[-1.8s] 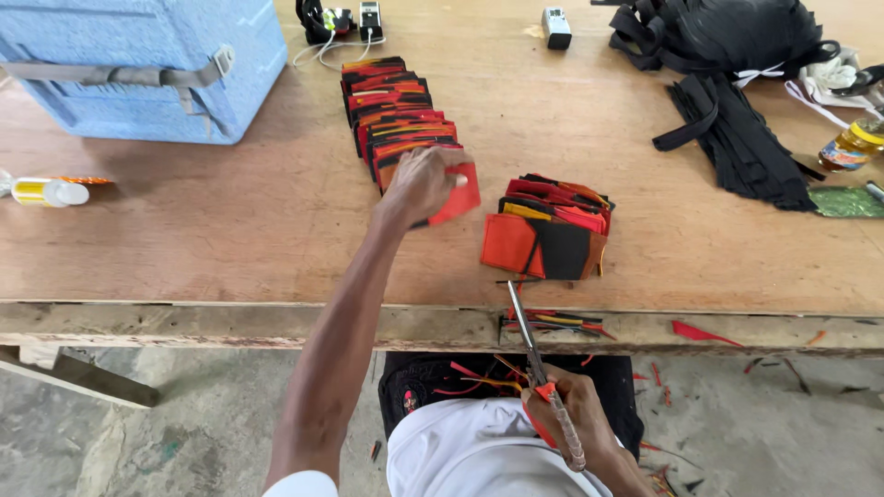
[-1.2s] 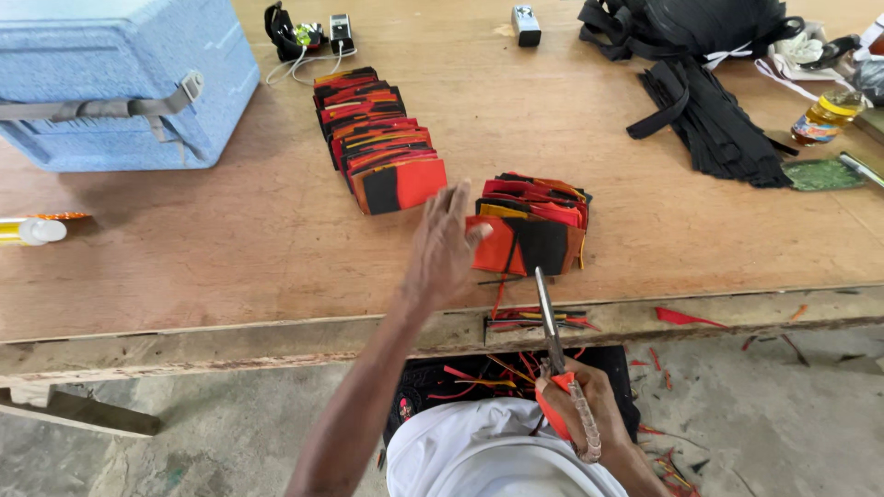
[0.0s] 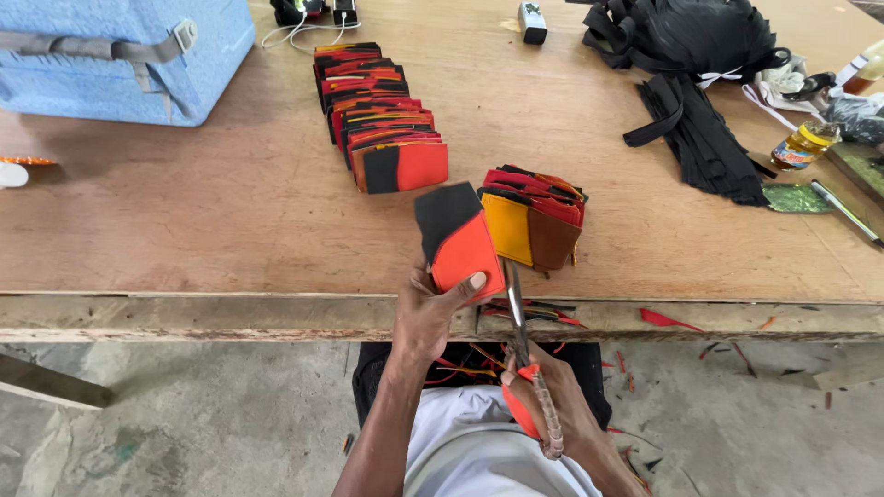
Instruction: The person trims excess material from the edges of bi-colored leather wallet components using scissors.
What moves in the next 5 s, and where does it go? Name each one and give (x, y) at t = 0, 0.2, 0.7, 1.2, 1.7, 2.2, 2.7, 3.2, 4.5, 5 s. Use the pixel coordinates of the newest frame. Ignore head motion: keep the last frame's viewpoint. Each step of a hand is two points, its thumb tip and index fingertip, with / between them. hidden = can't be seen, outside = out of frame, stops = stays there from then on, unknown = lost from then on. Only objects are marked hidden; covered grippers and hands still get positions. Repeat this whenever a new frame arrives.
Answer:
orange-handled scissors: (524, 351) (513, 345) (518, 341) (520, 342) (522, 342) (521, 337) (521, 332) (524, 337) (528, 343) (525, 350)
red and black leather piece: (460, 242) (454, 239) (453, 236) (455, 237) (458, 239) (464, 241) (464, 241) (466, 245) (476, 269) (473, 286)
left hand: (480, 275)/(465, 237) (481, 281)/(461, 238) (484, 276)/(457, 230) (484, 278)/(458, 233) (487, 280)/(461, 231) (489, 284)/(473, 242) (492, 288)/(474, 241) (493, 289)/(476, 241) (498, 296)/(483, 248) (487, 289)/(475, 251)
right hand: (507, 376)/(519, 375) (495, 368)/(510, 366) (498, 364)/(512, 366) (506, 366)/(517, 373) (509, 364)/(520, 380) (498, 358)/(509, 366) (502, 354)/(515, 359) stops

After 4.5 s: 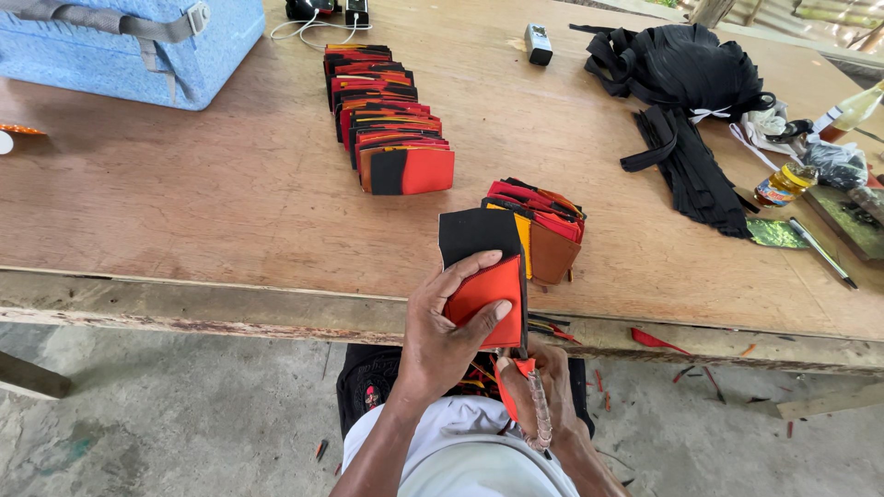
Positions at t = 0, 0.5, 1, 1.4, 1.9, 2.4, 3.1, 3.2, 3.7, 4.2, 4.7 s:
orange-handled scissors: (525, 352) (522, 359) (532, 361) (534, 357) (525, 359) (533, 352) (550, 358) (541, 344) (510, 349) stops
red and black leather piece: (482, 276) (477, 293) (485, 307) (487, 309) (483, 315) (490, 329) (489, 310) (459, 246) (422, 279) (431, 275) (437, 273)
left hand: (508, 303)/(496, 255) (495, 296)/(485, 258) (505, 312)/(499, 275) (507, 316)/(503, 274) (504, 310)/(494, 271) (514, 329)/(510, 285) (461, 287)/(444, 245) (415, 256)/(397, 248) (462, 280)/(450, 263) (475, 286)/(465, 266) (477, 286)/(470, 268)
right hand: (503, 365)/(505, 369) (503, 368)/(503, 376) (502, 363)/(508, 361) (501, 360)/(517, 367) (495, 361)/(505, 364) (501, 359)/(502, 348) (522, 354)/(518, 353) (516, 354)/(521, 363) (488, 367)/(499, 368) (486, 364)/(496, 356) (495, 366)/(503, 367)

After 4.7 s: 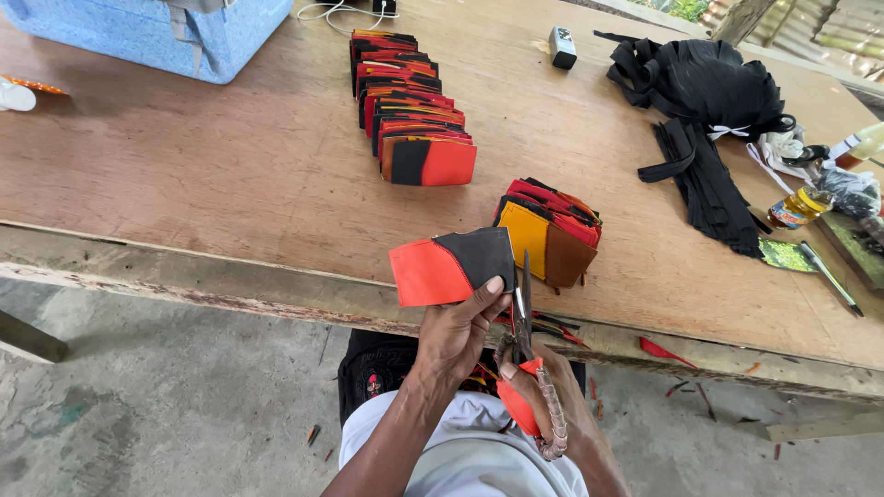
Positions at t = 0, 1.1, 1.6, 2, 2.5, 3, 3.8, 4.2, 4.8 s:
orange-handled scissors: (524, 345) (526, 344) (527, 345) (527, 347) (524, 337) (530, 337) (539, 334) (545, 341) (526, 350)
red and black leather piece: (452, 266) (450, 267) (452, 267) (453, 270) (451, 274) (457, 276) (468, 281) (461, 268) (472, 244)
left hand: (491, 283)/(484, 265) (506, 283)/(489, 261) (502, 282)/(489, 261) (503, 286)/(486, 262) (501, 286)/(488, 265) (504, 290)/(489, 268) (513, 297)/(501, 272) (494, 285)/(482, 262) (503, 294)/(498, 287)
right hand: (502, 363)/(509, 365) (501, 355)/(519, 361) (510, 360)/(521, 370) (512, 362)/(521, 376) (504, 352)/(516, 363) (512, 350)/(527, 361) (521, 346)/(522, 337) (524, 360)/(532, 369) (507, 372)/(518, 372)

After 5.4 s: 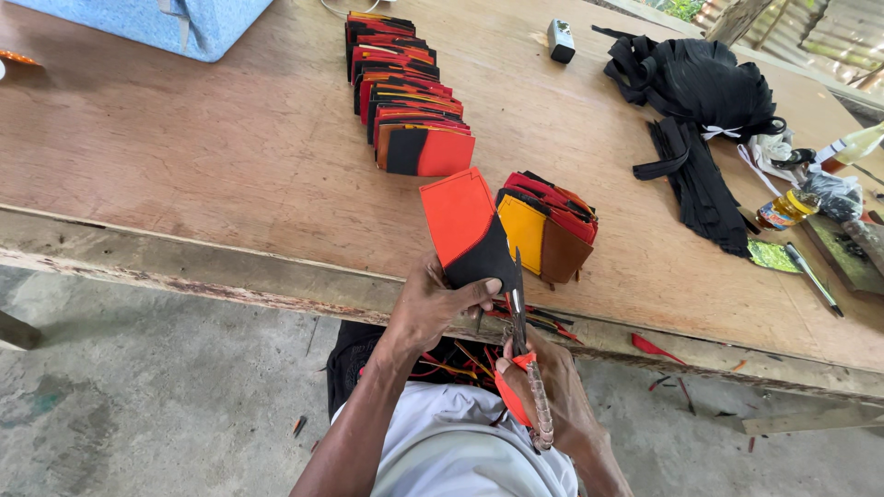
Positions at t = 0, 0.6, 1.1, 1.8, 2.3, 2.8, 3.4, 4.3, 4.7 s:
red and black leather piece: (468, 233) (470, 233) (467, 234) (475, 236) (476, 246) (481, 251) (487, 264) (493, 285) (494, 290)
left hand: (498, 285)/(493, 277) (498, 286)/(489, 268) (492, 263)/(480, 233) (502, 270)/(488, 233) (503, 275)/(486, 231) (503, 280)/(496, 243) (510, 292)/(504, 254) (511, 298)/(512, 257) (512, 297)/(514, 259)
right hand: (500, 363)/(516, 360) (508, 363)/(520, 372) (502, 365)/(513, 378) (503, 351)/(511, 355) (506, 360)/(518, 372) (501, 350)/(503, 352) (507, 347)/(514, 355) (498, 341)/(508, 331) (498, 343)/(515, 351)

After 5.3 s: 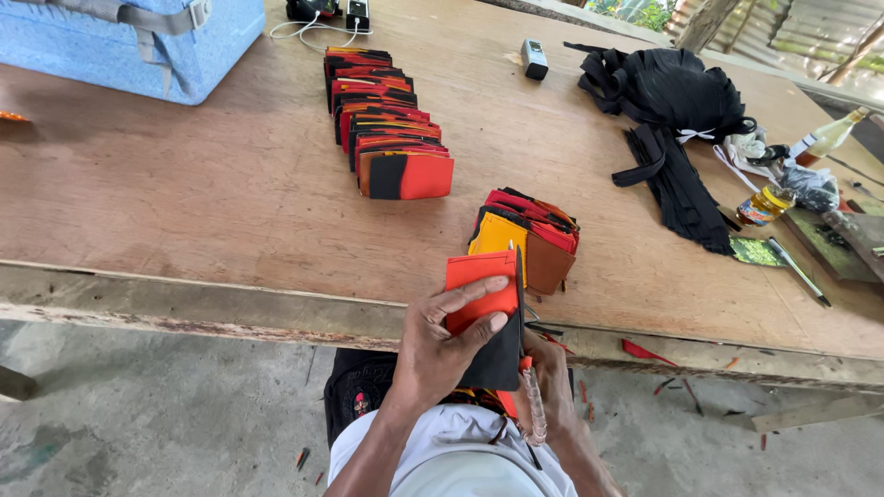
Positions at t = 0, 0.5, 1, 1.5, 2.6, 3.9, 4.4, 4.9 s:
orange-handled scissors: (524, 352) (522, 354) (521, 372) (510, 364) (506, 371) (496, 376) (507, 368) (529, 363)
red and black leather piece: (485, 320) (489, 332) (453, 318) (445, 307) (434, 314) (459, 349) (444, 184) (422, 172)
left hand: (504, 320)/(502, 282) (497, 319)/(496, 293) (478, 303)/(478, 297) (479, 299)/(480, 289) (478, 299)/(483, 285) (486, 331)/(478, 335) (451, 181)/(460, 162) (450, 172)/(474, 136)
right hand: (494, 358)/(502, 353) (505, 353)/(509, 365) (503, 396)/(513, 390) (491, 387)/(508, 380) (494, 389)/(505, 398) (484, 391)/(496, 398) (492, 388)/(503, 402) (512, 383)/(524, 397)

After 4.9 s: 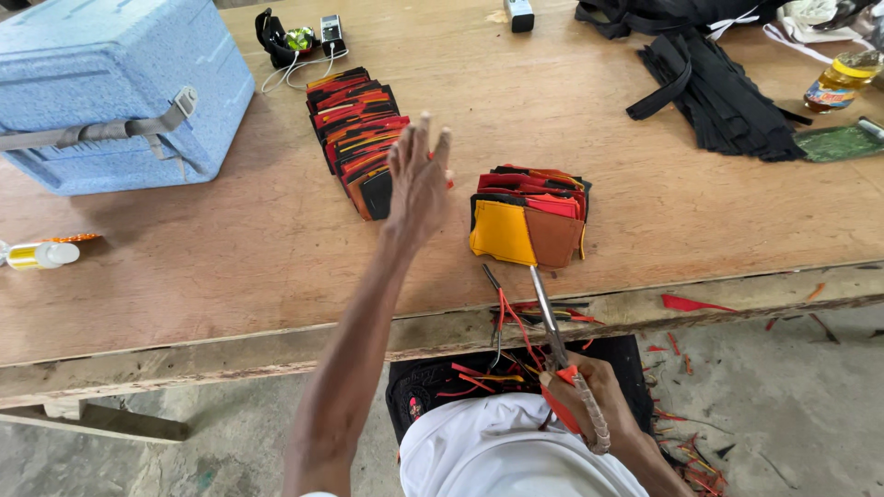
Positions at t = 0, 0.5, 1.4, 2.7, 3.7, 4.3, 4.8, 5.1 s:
orange-handled scissors: (559, 352) (568, 352) (523, 361) (521, 352) (516, 351) (520, 356) (525, 361) (513, 365)
yellow and brown leather piece: (525, 233) (529, 242) (439, 254) (438, 256) (441, 265) (443, 270) (448, 278) (443, 287)
left hand: (436, 177)/(447, 135) (497, 247)/(493, 214) (484, 303)/(468, 271) (471, 296)/(453, 263) (465, 299)/(447, 262) (465, 300)/(447, 262) (471, 306)/(455, 266) (456, 297)/(436, 261)
right hand: (544, 376)/(560, 388) (551, 375)/(563, 388) (508, 388)/(523, 383) (503, 373)/(519, 376) (494, 371)/(509, 369) (503, 375)/(515, 378) (506, 377)/(526, 391) (492, 381)/(510, 388)

